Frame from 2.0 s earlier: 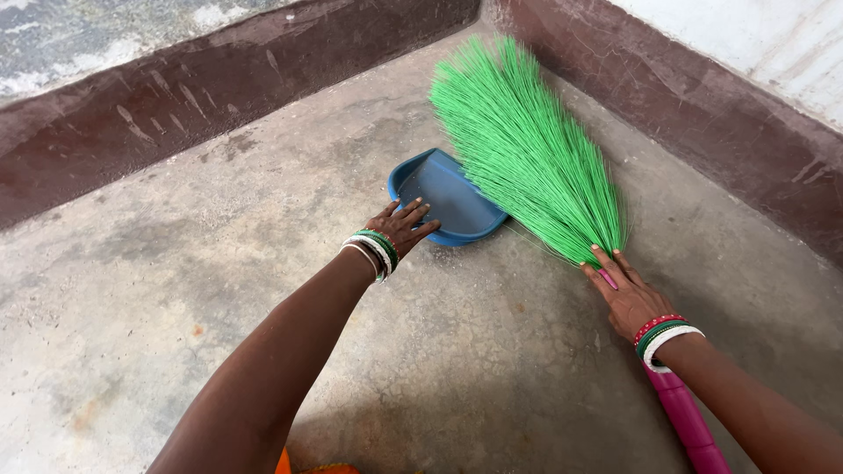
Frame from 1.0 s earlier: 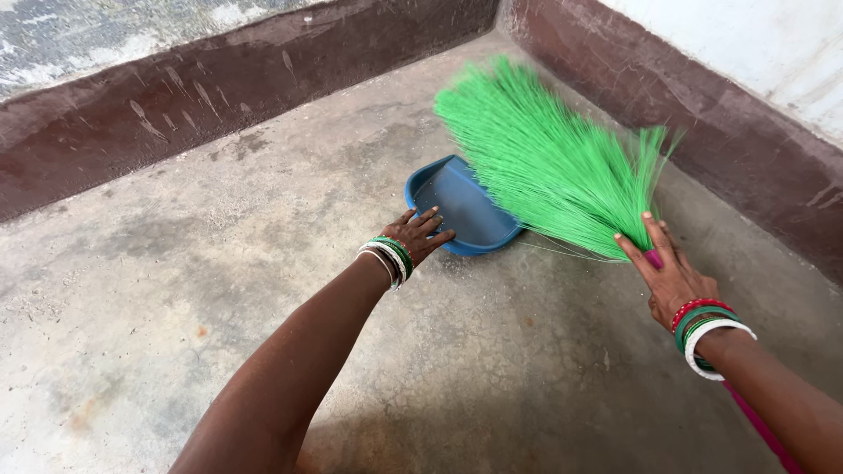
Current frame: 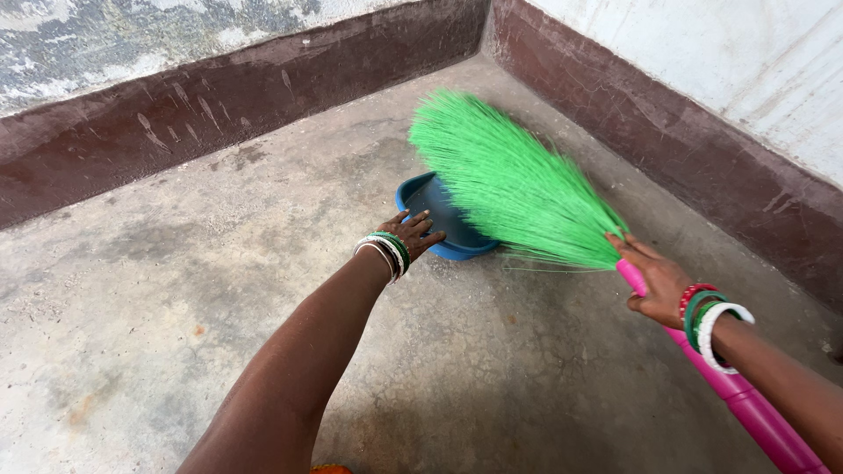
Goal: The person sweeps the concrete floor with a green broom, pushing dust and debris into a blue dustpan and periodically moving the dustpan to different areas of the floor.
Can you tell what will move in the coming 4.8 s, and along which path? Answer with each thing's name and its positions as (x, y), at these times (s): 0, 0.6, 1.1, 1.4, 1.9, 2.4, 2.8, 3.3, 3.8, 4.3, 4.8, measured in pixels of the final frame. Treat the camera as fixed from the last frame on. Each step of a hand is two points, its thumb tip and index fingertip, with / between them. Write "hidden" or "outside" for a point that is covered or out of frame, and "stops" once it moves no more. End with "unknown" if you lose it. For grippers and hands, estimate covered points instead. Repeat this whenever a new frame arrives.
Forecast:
green broom with pink handle: (553, 213) (579, 226) (617, 206) (609, 237) (629, 210) (573, 241) (595, 197) (551, 203) (531, 208) (569, 169) (514, 210)
blue plastic dustpan: (448, 216) (451, 215) (456, 216) (457, 215) (474, 213) (467, 214) (452, 212) (442, 213) stops
left hand: (400, 264)/(446, 234) (391, 273)/(441, 236) (391, 272)/(445, 235) (394, 268)/(447, 234) (413, 269)/(463, 233) (413, 267)/(462, 232) (385, 261)/(433, 233) stops
right hand: (627, 304)/(601, 229) (642, 328)/(620, 253) (675, 315)/(674, 245) (661, 346)/(652, 270) (688, 319)/(692, 248) (664, 342)/(640, 260) (663, 305)/(653, 235) (622, 309)/(605, 228) (579, 306)/(573, 242) (611, 286)/(612, 206) (563, 301)/(553, 234)

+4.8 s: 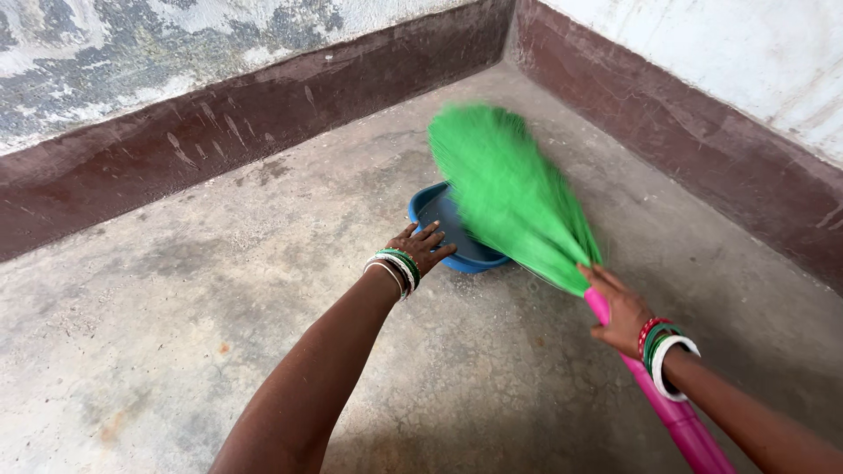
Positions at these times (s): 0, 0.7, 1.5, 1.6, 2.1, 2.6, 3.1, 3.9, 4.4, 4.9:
green broom with pink handle: (540, 226) (540, 224) (533, 219) (527, 222) (547, 202) (525, 228) (540, 223) (544, 155) (520, 143) (514, 192)
blue plastic dustpan: (457, 229) (460, 229) (461, 233) (458, 232) (459, 228) (430, 231) (431, 228) (429, 223) (419, 222) (409, 224)
left hand: (411, 274)/(455, 247) (421, 268)/(458, 248) (419, 271)/(459, 248) (413, 277)/(458, 248) (407, 281)/(451, 246) (384, 280)/(432, 244) (401, 270)/(436, 242) (379, 284)/(421, 242) (371, 283)/(412, 238) (371, 277)/(408, 239)
right hand: (592, 324)/(582, 252) (590, 321)/(572, 269) (593, 302)/(562, 243) (591, 306)/(561, 250) (617, 289)/(587, 227) (607, 305)/(570, 247) (616, 286)/(570, 226) (637, 201)/(567, 158) (647, 176)/(562, 150) (636, 209)/(554, 190)

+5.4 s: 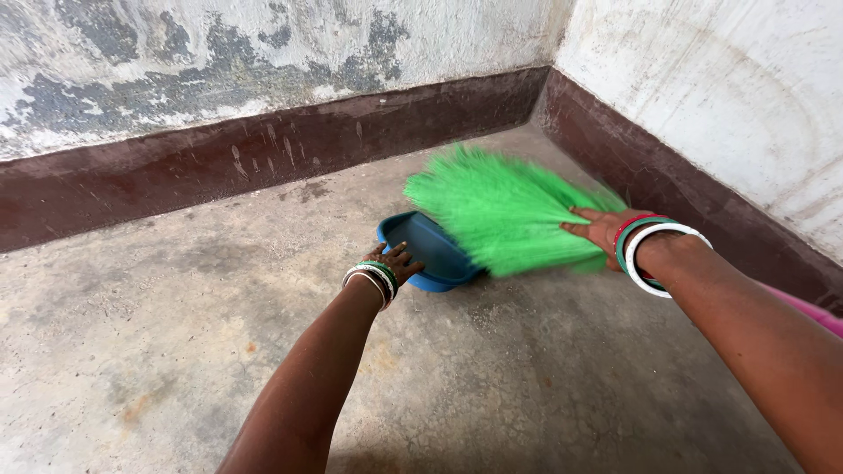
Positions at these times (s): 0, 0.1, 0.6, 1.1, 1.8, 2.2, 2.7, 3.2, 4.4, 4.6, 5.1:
green broom with pink handle: (537, 224) (529, 242) (537, 193) (499, 191) (509, 195) (555, 238) (593, 202) (605, 237) (656, 292) (658, 278) (644, 290)
blue plastic dustpan: (429, 250) (422, 251) (402, 246) (387, 249) (387, 250) (407, 253) (436, 252) (469, 255) (522, 270) (523, 272) (533, 273)
left hand: (383, 297)/(422, 266) (382, 295)/(419, 265) (364, 301)/(398, 260) (359, 295)/(385, 258) (344, 301)/(381, 264) (363, 301)/(400, 267) (389, 304)/(428, 269) (419, 297)/(460, 269) (479, 307)/(517, 286) (472, 315)/(515, 288) (477, 317)/(524, 291)
right hand: (629, 254)/(566, 219) (626, 264)/(557, 235) (631, 234)/(567, 201) (621, 233)/(546, 203) (626, 220)/(551, 198) (659, 253)/(583, 234) (705, 246)/(627, 215) (743, 275)/(647, 246) (772, 352)/(697, 297) (756, 349)/(704, 288) (738, 360)/(684, 300)

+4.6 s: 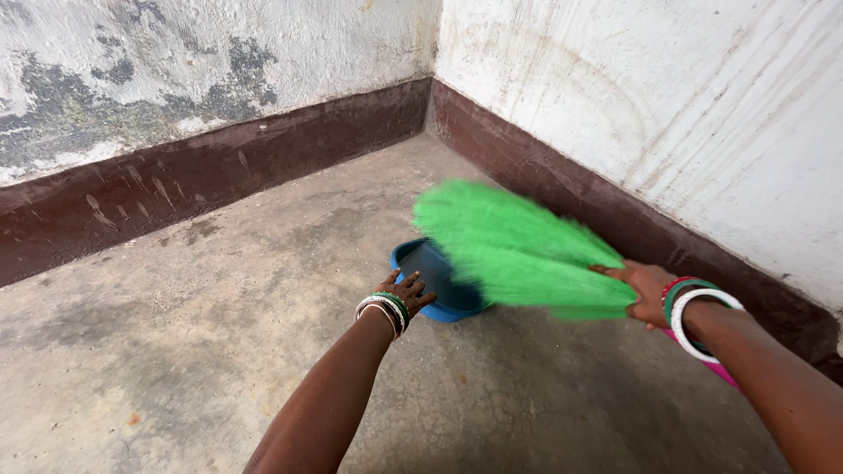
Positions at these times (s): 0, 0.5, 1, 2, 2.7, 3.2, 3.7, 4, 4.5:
green broom with pink handle: (551, 265) (543, 276) (543, 231) (514, 284) (519, 285) (530, 212) (503, 242) (514, 207) (486, 226)
blue plastic dustpan: (440, 279) (448, 279) (453, 281) (434, 282) (407, 276) (394, 259) (378, 243) stops
left hand: (398, 331)/(435, 296) (403, 332)/(444, 298) (401, 333)/(442, 300) (408, 322)/(438, 296) (366, 334)/(403, 293) (355, 306)/(388, 274) (337, 303)/(374, 259) (336, 288)/(372, 254) (344, 256)/(352, 238)
right hand: (632, 312)/(587, 267) (623, 323)/(576, 280) (626, 307)/(577, 253) (604, 324)/(547, 287) (612, 316)/(560, 282) (598, 272)/(563, 229) (570, 283)/(542, 252) (571, 265)/(542, 222) (558, 264)/(514, 232)

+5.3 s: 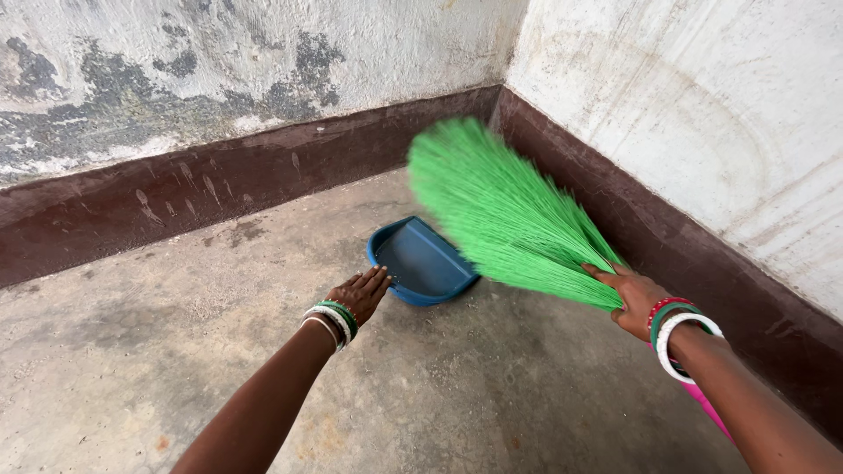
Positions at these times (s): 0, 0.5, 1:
green broom with pink handle: (547, 244) (519, 279) (537, 256)
blue plastic dustpan: (421, 261) (401, 263) (397, 262)
left hand: (368, 301)/(389, 277) (338, 293)/(368, 271) (325, 291)/(358, 267)
right hand: (627, 313)/(588, 266) (602, 334)/(557, 291) (599, 319)/(564, 271)

